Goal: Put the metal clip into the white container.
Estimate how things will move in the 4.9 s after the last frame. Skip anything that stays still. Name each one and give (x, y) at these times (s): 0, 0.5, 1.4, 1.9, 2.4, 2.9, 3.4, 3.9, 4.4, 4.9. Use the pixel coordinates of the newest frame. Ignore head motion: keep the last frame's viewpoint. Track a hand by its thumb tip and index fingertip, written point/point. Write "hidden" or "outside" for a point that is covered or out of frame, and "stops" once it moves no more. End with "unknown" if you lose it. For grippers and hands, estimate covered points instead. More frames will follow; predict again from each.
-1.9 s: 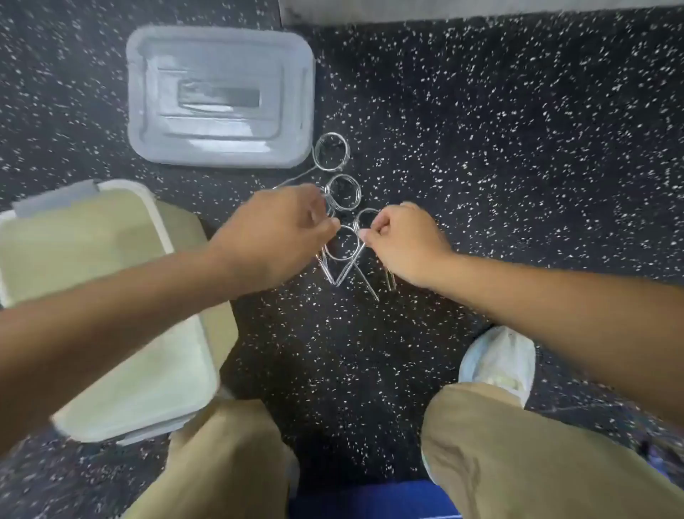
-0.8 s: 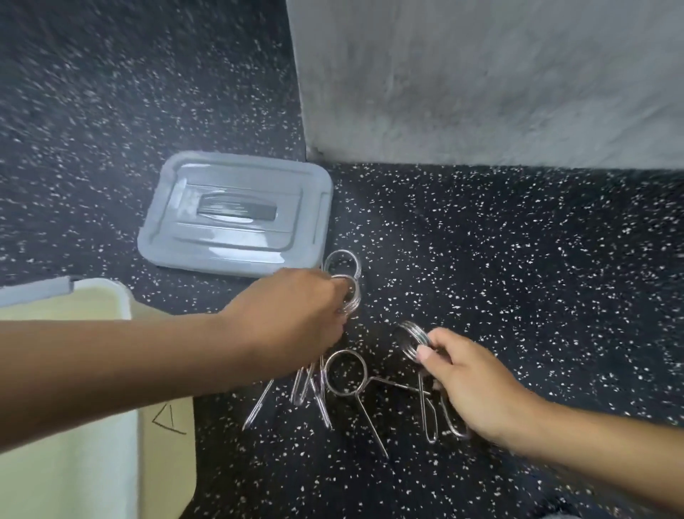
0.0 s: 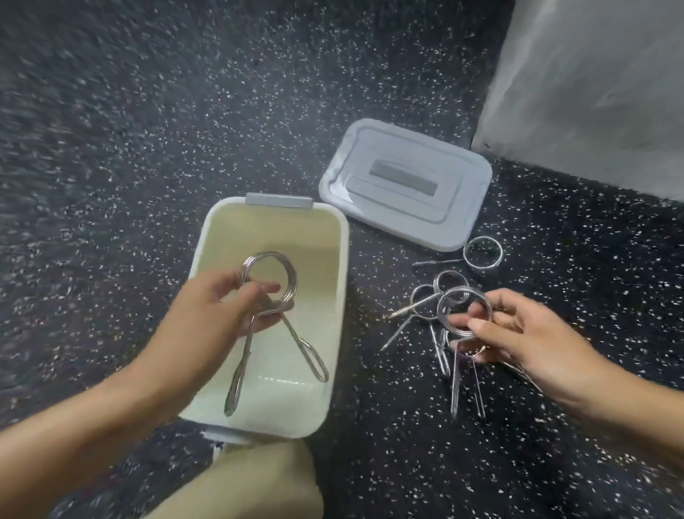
metal spring clip: (269, 308) (274, 334) (276, 338) (271, 337) stops
metal spring clip: (468, 338) (398, 285) (288, 274) stops
metal spring clip: (445, 291) (445, 291) (445, 291) (445, 291) (445, 291) (445, 291) (454, 295) (453, 283) (408, 334) (286, 315)
metal spring clip: (476, 362) (476, 362) (476, 362) (476, 362) (476, 362) (476, 362) (475, 350) (486, 354) (495, 377) (459, 377)
left hand: (262, 285)/(279, 290) (261, 330)/(259, 306) (282, 334)/(248, 315) (274, 325)/(264, 308) (317, 277)/(305, 261) (450, 300)/(438, 287) (443, 303)/(450, 297) (445, 286)/(450, 288) (406, 280)/(416, 324) (277, 295)/(274, 246)
right hand: (474, 323)/(468, 317) (391, 249)/(383, 254) (271, 258)/(280, 262) (289, 257)/(285, 258) (396, 219)/(394, 225) (486, 325)/(487, 309) (463, 355)/(469, 339) (471, 358)/(485, 357) (478, 369)/(480, 348) (443, 380)/(439, 355)

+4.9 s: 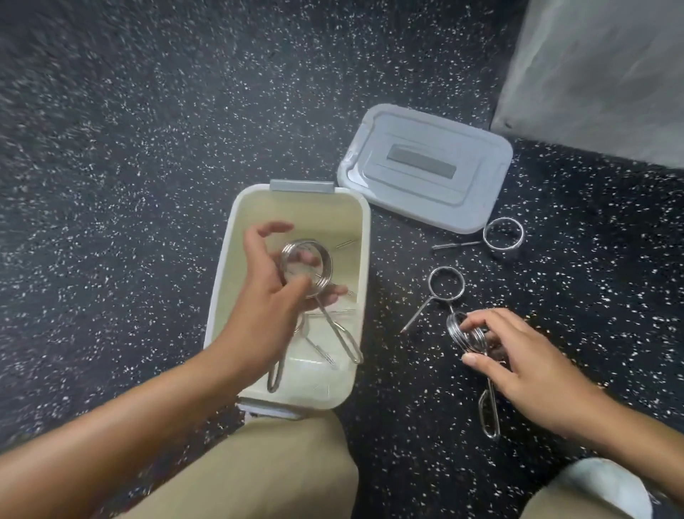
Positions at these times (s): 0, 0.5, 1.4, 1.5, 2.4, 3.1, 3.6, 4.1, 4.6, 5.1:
metal spring clip: (310, 294) (298, 319) (294, 316) (293, 313) (304, 316) stops
metal spring clip: (478, 353) (444, 359) (386, 279) (363, 270) (308, 261) (309, 269) stops
metal spring clip: (487, 238) (487, 238) (487, 238) (487, 238) (487, 238) (487, 238) (487, 238) (489, 238) (538, 244) (573, 255)
left hand: (301, 276)/(297, 228) (278, 304)/(285, 299) (288, 333)/(278, 314) (279, 325)/(277, 310) (254, 304)/(272, 311) (313, 264)/(323, 273) (452, 284)/(453, 287) (442, 291)/(445, 286) (436, 289)/(439, 290) (424, 293)/(439, 296)
right hand: (462, 356)/(458, 333) (431, 359)/(423, 337) (372, 259)/(379, 257) (348, 250)/(357, 247) (306, 247)/(301, 240) (398, 206)/(390, 212) (524, 244)/(521, 241) (517, 236)/(523, 243) (568, 236)/(566, 255) (614, 243)/(607, 244)

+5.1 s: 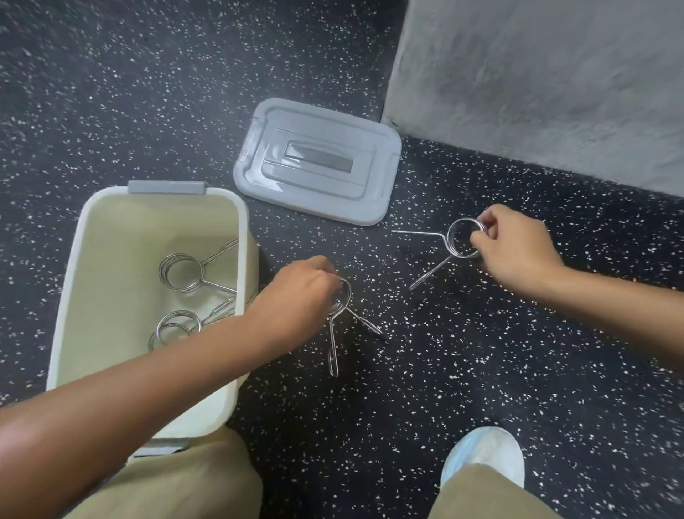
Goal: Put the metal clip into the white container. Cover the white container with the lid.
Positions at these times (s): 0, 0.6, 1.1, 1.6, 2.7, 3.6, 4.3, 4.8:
metal spring clip: (339, 309) (207, 299) (166, 320) (180, 332) (167, 325) stops
metal spring clip: (448, 244) (360, 218) (290, 210) (246, 184) (163, 277) (154, 268) stops
gray plastic lid: (317, 161) (317, 161) (317, 161) (317, 161) (317, 161) (317, 160) (328, 172) (346, 171)
left hand: (317, 293)/(334, 294) (168, 297)/(181, 275) (121, 325)/(141, 318) (161, 330)/(156, 334) (56, 284)/(84, 323) (67, 282)/(84, 313) (101, 288)/(110, 321) (106, 301)/(106, 333)
right hand: (479, 231)/(474, 232) (392, 193)/(386, 188) (331, 175)/(320, 165) (288, 134)/(266, 123) (190, 267)/(163, 269) (310, 165)/(320, 156) (314, 174)/(341, 158) (336, 162)/(372, 179)

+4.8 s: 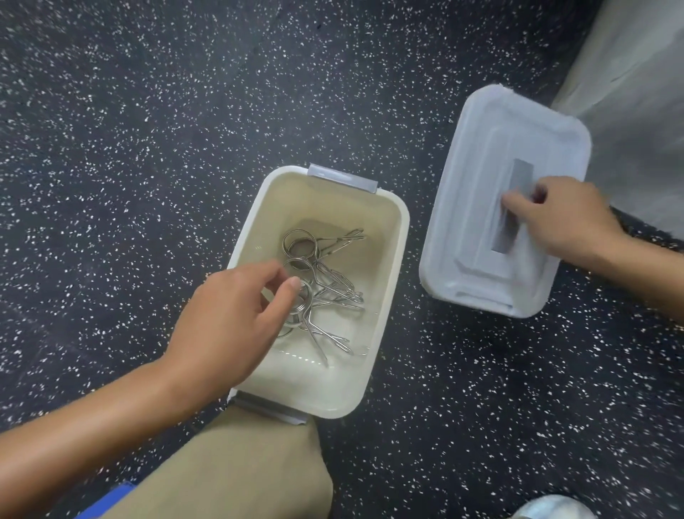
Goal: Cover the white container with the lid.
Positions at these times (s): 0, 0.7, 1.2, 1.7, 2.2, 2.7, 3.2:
gray plastic lid: (508, 203) (455, 340) (377, 321) (303, 291) (307, 284) stops
left hand: (296, 274)/(286, 302) (315, 220)/(331, 190) (269, 192)/(283, 169) (229, 252)/(230, 210) (276, 434)/(292, 320) (256, 396)/(296, 329) (259, 402)/(296, 332)
right hand: (507, 194)/(539, 220) (440, 319)/(494, 340) (352, 300)/(419, 310) (295, 256)/(326, 284) (319, 251)/(330, 277) (339, 201)/(362, 201) (339, 196)/(362, 180)

